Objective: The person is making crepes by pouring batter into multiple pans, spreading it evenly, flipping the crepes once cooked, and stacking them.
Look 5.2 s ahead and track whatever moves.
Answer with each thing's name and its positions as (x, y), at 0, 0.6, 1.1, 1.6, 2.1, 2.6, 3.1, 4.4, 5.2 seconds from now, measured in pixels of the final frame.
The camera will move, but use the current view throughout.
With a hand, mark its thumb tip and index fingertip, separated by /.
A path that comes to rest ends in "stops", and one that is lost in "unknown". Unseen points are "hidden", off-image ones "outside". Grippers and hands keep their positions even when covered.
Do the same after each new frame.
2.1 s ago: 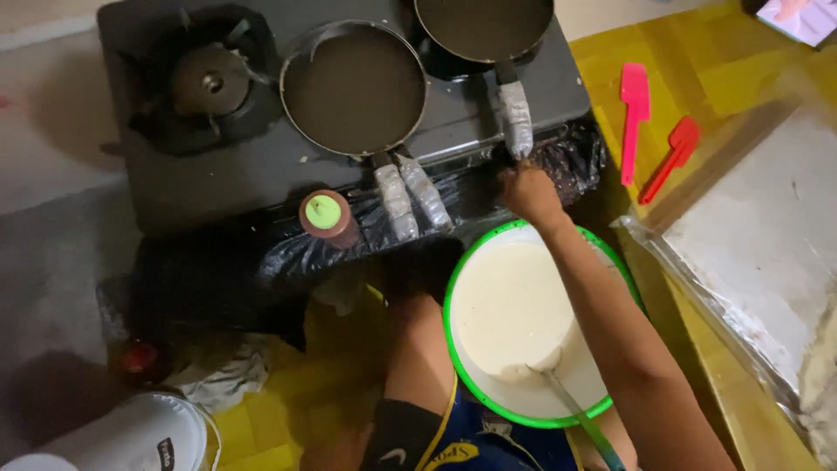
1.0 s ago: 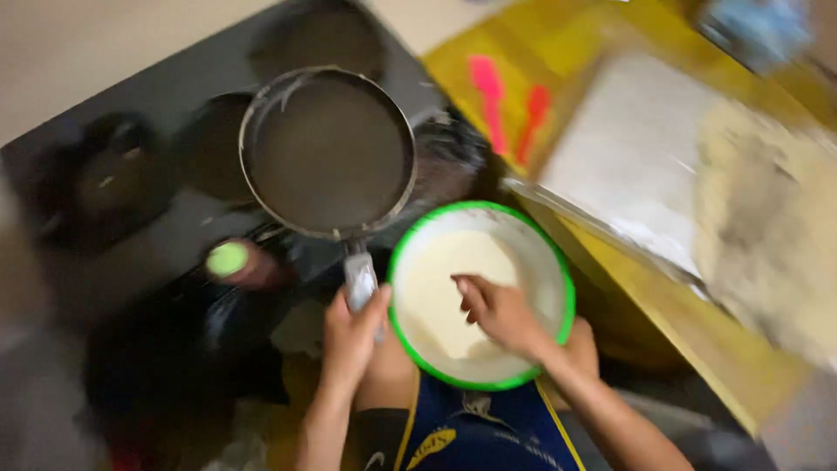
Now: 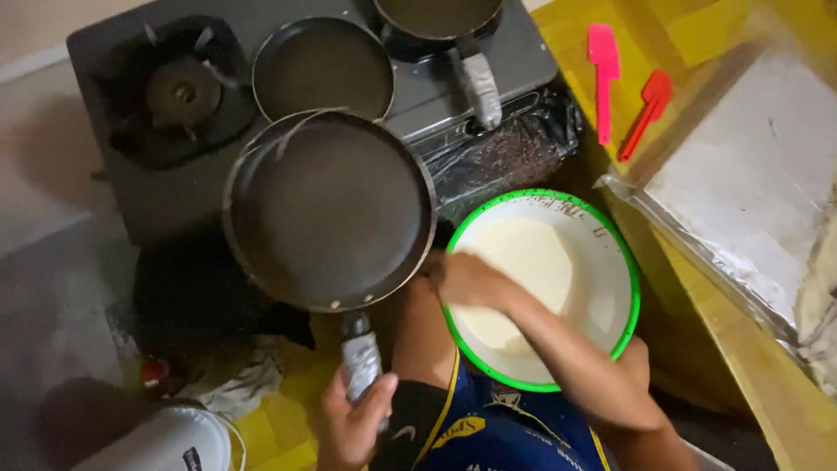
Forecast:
black frying pan with taped handle: (330, 211) outside outside outside outside outside (751, 405) outside outside
black stove knob: hidden hidden hidden hidden hidden hidden hidden (254, 223) (234, 216)
left hand: (388, 384)/(382, 379) outside outside outside outside outside (484, 423)/(489, 389) outside (226, 461)/(211, 447)
right hand: (433, 283)/(429, 277) outside outside outside outside unknown

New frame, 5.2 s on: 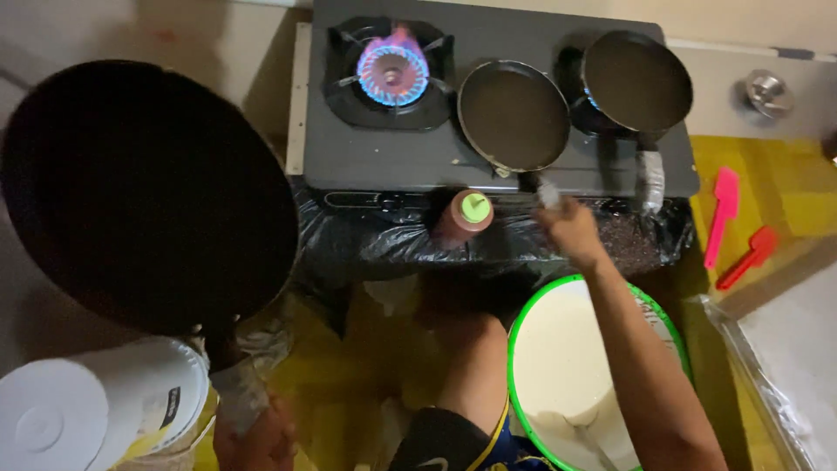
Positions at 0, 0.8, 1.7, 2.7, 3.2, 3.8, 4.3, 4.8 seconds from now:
black frying pan with taped handle: (149, 199) (117, 232) hidden (533, 177) (570, 99) (617, 111) stops
black frying pan with taped handle: (513, 116) (381, 67) (409, 80) stops
black frying pan with taped handle: (637, 81) (637, 81) (637, 81) (637, 81) (686, 116) (679, 223) (246, 232) (486, 316)
chocolate squeeze bottle with green cap: (464, 217) (464, 217) (464, 217) (464, 217) (464, 217) (464, 217) (447, 227) (616, 385)
left hand: (273, 418)/(261, 397) (244, 460)/outside unknown
right hand: (539, 215)/(545, 216) (375, 160)/(402, 170) (541, 252)/(540, 228) (693, 470)/(724, 455) (703, 202)/(682, 210) (728, 377)/(649, 362) (441, 265)/(490, 220) (595, 402)/(608, 348)

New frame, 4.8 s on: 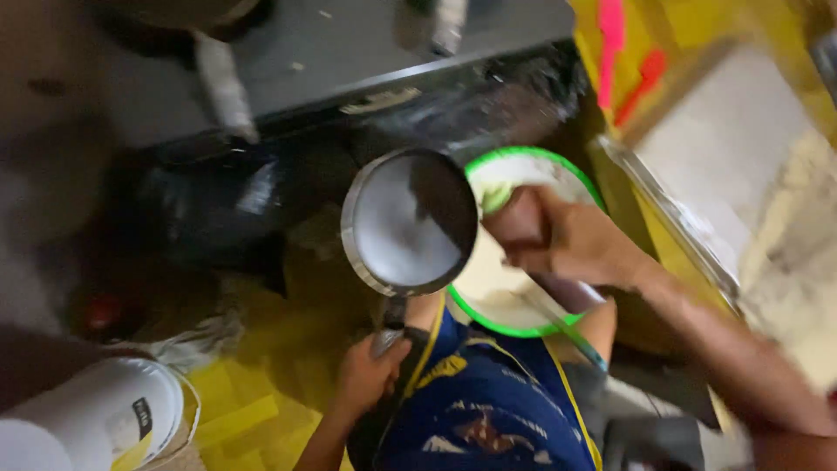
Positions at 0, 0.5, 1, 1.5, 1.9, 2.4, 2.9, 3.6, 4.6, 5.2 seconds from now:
black frying pan with taped handle: (409, 221) (542, 264) (488, 219) (130, 267) (456, 218) (528, 226) (538, 219) (528, 205) (586, 253) (595, 263)
chocolate squeeze bottle with green cap: (530, 238) (604, 311) (598, 286) (395, 119) (386, 112) stops
metal ladle with green handle: (556, 321) (556, 321) (556, 321) (552, 309) (549, 300) (590, 293) (592, 268) (631, 236) (621, 251) (648, 255)
left hand: (402, 347)/(397, 354) (487, 356)/(471, 363) (440, 337)/(435, 344) (276, 382)/(282, 370) (413, 341)/(404, 342) (448, 289)/(420, 291) (465, 266)/(450, 284) (470, 292)/(469, 312) (485, 309)/(468, 316) (485, 325)/(475, 336)
right hand: (516, 262)/(519, 207) (596, 338)/(595, 284) (573, 306)/(587, 246) (376, 162)/(421, 106) (567, 317)/(584, 321) (650, 347)/(649, 330) (654, 334)/(644, 303) (700, 322)/(688, 281) (655, 334)/(665, 306) (683, 342)/(698, 314)

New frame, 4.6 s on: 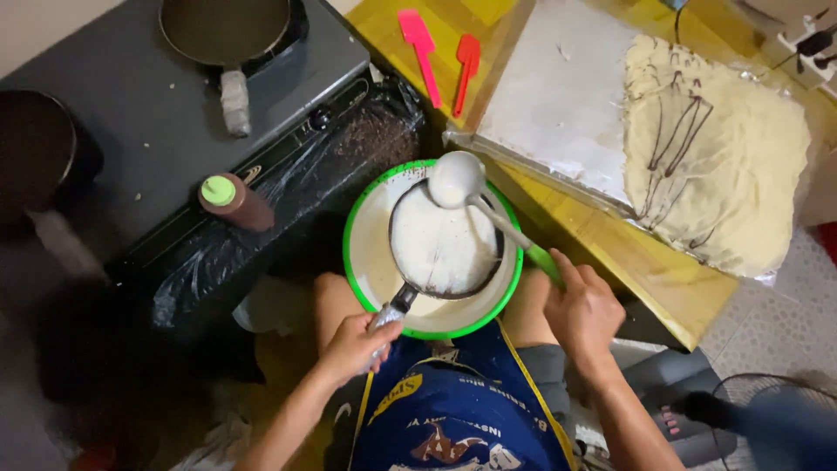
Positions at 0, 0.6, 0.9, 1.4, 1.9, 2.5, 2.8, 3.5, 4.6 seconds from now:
black frying pan with taped handle: (225, 18) (225, 18) (225, 18) (225, 18) (225, 18) outside outside (296, 118) (392, 272)
black frying pan with taped handle: (446, 238) (457, 243) (461, 237) (396, 241) (410, 242) (405, 223) (269, 37) (232, 27) (232, 27)
chocolate squeeze bottle with green cap: (235, 203) (235, 203) (235, 203) (235, 203) (235, 203) (235, 203) (235, 203) (235, 203) (449, 249)
metal ladle with green handle: (497, 220) (515, 214) (488, 228) (494, 268) (480, 297) (485, 299) stops
left hand: (399, 323)/(392, 334) (407, 336)/(406, 350) (416, 332)/(410, 343) (362, 333)/(343, 336) (356, 323)/(341, 325) (396, 312)/(400, 326) (310, 131)/(318, 149) (363, 245)/(376, 233) (406, 371)/(397, 377)
right hand: (558, 281)/(554, 252) (576, 279)/(574, 248) (547, 280)/(542, 255) (539, 301)/(543, 295) (523, 314)/(507, 301) (257, 88)/(248, 110) (316, 23)/(314, 43) (422, 232)/(400, 262) (457, 288)/(457, 239)

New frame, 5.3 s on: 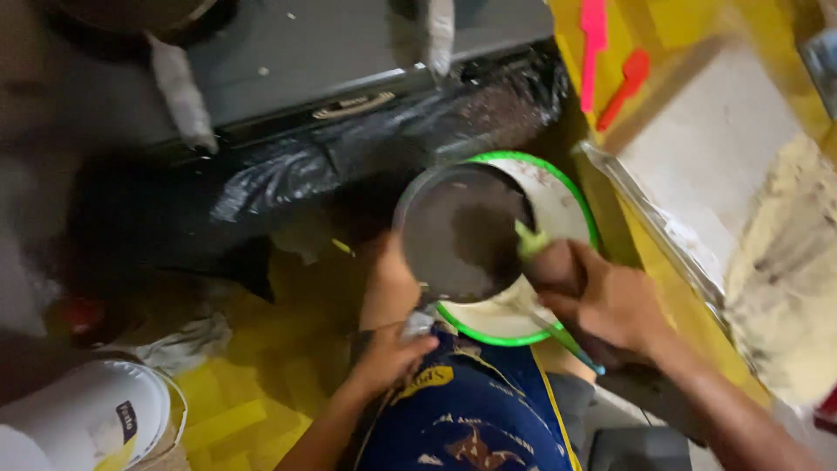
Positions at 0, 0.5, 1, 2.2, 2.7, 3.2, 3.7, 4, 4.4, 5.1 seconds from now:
black frying pan with taped handle: (464, 233) (257, 241) (488, 233) (520, 216) (581, 224) (595, 261) (593, 266) (539, 239) (571, 258) (516, 230)
chocolate squeeze bottle with green cap: (569, 281) (377, 127) (386, 122) stops
metal ladle with green handle: (556, 332) (552, 315) (550, 300) (596, 241) (582, 270) (592, 256) (605, 256) (574, 280) (534, 307) hidden
left hand: (428, 343)/(424, 343) (312, 386)/(301, 385) (429, 321)/(409, 335) (449, 281)/(446, 304) (502, 294)/(493, 312) (483, 312)/(467, 325) (475, 327)/(466, 341) (445, 305)/(414, 304) (436, 294)/(421, 296) (472, 323)/(465, 335)
right hand: (538, 300)/(566, 243) (367, 178)/(406, 119) (586, 325)/(584, 328) (648, 313)/(653, 280) (644, 342)/(650, 313) (620, 327)/(637, 306) (636, 331)/(655, 311) (603, 341)/(612, 326) (563, 340)/(562, 343) (364, 227)/(352, 223)

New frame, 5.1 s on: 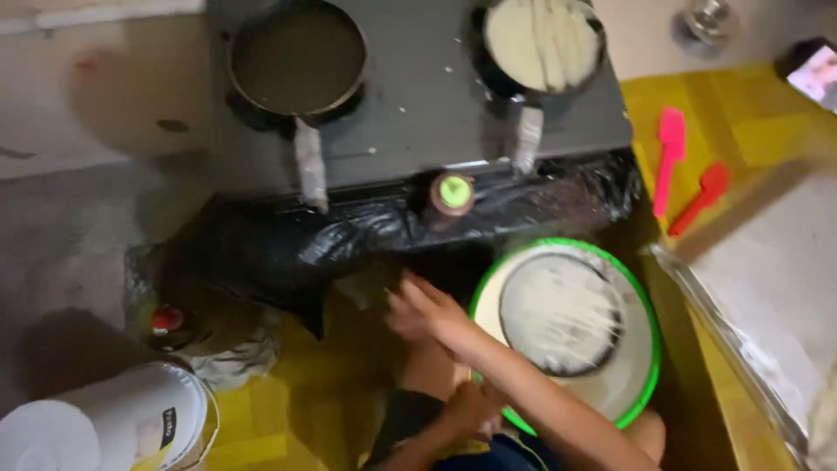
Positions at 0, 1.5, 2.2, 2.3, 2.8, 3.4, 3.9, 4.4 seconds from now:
black frying pan with taped handle: (561, 314) (287, 59) stops
black frying pan with taped handle: (297, 56) (293, 208) (427, 279) (485, 303) (553, 347) (328, 255) (383, 258) (524, 313)
chocolate squeeze bottle with green cap: (450, 200) (450, 200) (550, 328) (570, 381) (626, 394) (488, 236) (433, 183) (433, 183)
metal ladle with green handle: hidden (595, 419) (595, 419) (595, 419) (595, 419) hidden hidden (609, 390)
left hand: (503, 398)/(495, 409) (400, 350)/(400, 326) (410, 403)/(394, 419) (445, 409)/(422, 419) (489, 432)/(474, 436) (356, 387)/(357, 394) (376, 405)/(369, 403) (456, 376)/(426, 376)
right hand: (415, 288)/(405, 280) (412, 332)/(402, 335) (514, 337)/(547, 290) (544, 397)/(563, 342) (604, 423)/(632, 388) (466, 263)/(493, 224) (519, 312)/(534, 293) (648, 438)/(644, 437)

